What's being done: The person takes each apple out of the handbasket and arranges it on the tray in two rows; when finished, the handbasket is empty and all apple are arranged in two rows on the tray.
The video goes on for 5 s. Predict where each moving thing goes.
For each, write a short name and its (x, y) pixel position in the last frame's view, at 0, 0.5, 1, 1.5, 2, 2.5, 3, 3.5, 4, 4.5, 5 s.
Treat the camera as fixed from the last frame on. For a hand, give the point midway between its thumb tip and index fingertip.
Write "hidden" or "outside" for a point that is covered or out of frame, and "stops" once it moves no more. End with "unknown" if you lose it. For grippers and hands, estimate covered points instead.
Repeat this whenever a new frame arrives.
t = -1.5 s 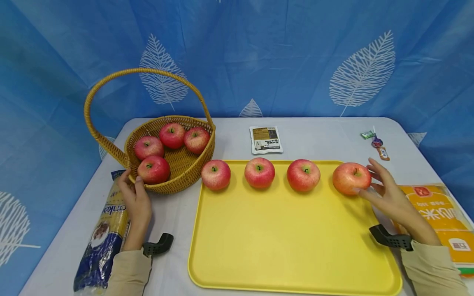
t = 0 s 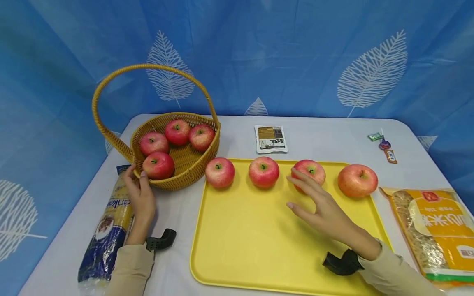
right hand: (289, 193) (228, 195) (189, 174) (164, 160) (153, 153) (153, 161) (153, 160) (148, 166) (150, 170) (150, 166) (157, 160)

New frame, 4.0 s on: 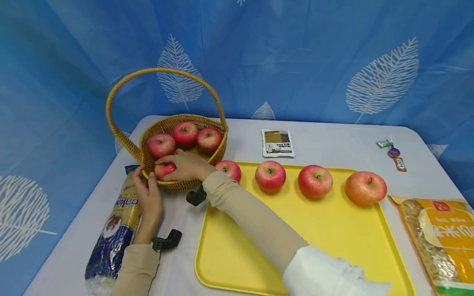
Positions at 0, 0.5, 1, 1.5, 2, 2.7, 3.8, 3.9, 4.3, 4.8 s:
red apple: (167, 170) (168, 168) (170, 164) (179, 171) (194, 206) (217, 231) (214, 236) stops
right hand: (158, 171) (158, 167) (166, 162) (175, 172) (190, 211) (216, 239) (219, 233) (220, 230) (224, 193) (222, 150)

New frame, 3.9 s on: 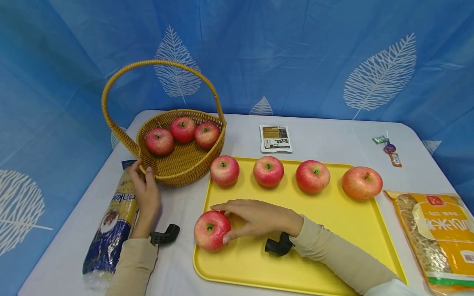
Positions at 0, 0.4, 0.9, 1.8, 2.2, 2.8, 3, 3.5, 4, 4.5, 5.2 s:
red apple: (207, 135) (207, 135) (207, 135) (206, 135) (206, 137) (203, 138) (203, 138) (201, 132) (198, 132) (196, 139) (203, 151)
right hand: (219, 225) (223, 189) (220, 146) (197, 125) (197, 125) (198, 131) (198, 130) (194, 123) (191, 125) (192, 130) (201, 145)

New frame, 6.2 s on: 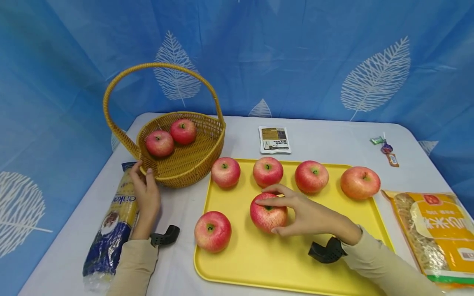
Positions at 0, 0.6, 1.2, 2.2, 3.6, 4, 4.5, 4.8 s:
red apple: (269, 212) (273, 229) (271, 233) stops
right hand: (266, 218) (270, 237) (271, 235) (288, 207) (220, 152) (196, 149) (186, 132) (187, 124)

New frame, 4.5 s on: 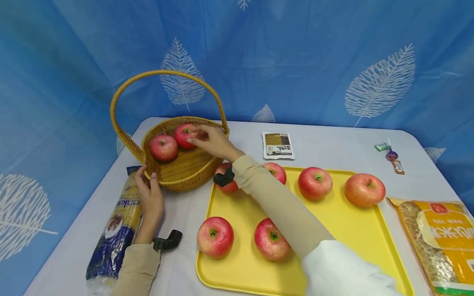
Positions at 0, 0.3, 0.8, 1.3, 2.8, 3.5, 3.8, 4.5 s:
right hand: (189, 136) (191, 128) (194, 121) (193, 120) (188, 132) stops

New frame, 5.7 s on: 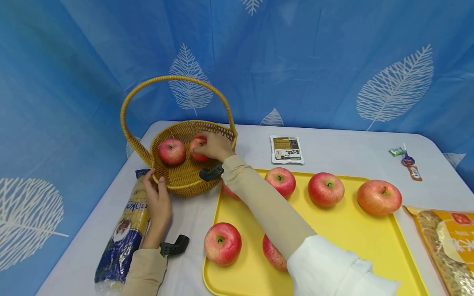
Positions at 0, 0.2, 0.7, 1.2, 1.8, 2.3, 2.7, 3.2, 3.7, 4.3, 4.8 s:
red apple: (201, 148) (201, 149) (197, 149) (196, 146) (213, 149) (261, 166) (314, 208) (340, 243) (338, 247) stops
right hand: (195, 143) (193, 143) (191, 140) (193, 136) (212, 138) (264, 159) (320, 203) (340, 242) (334, 249) (339, 248) (340, 249)

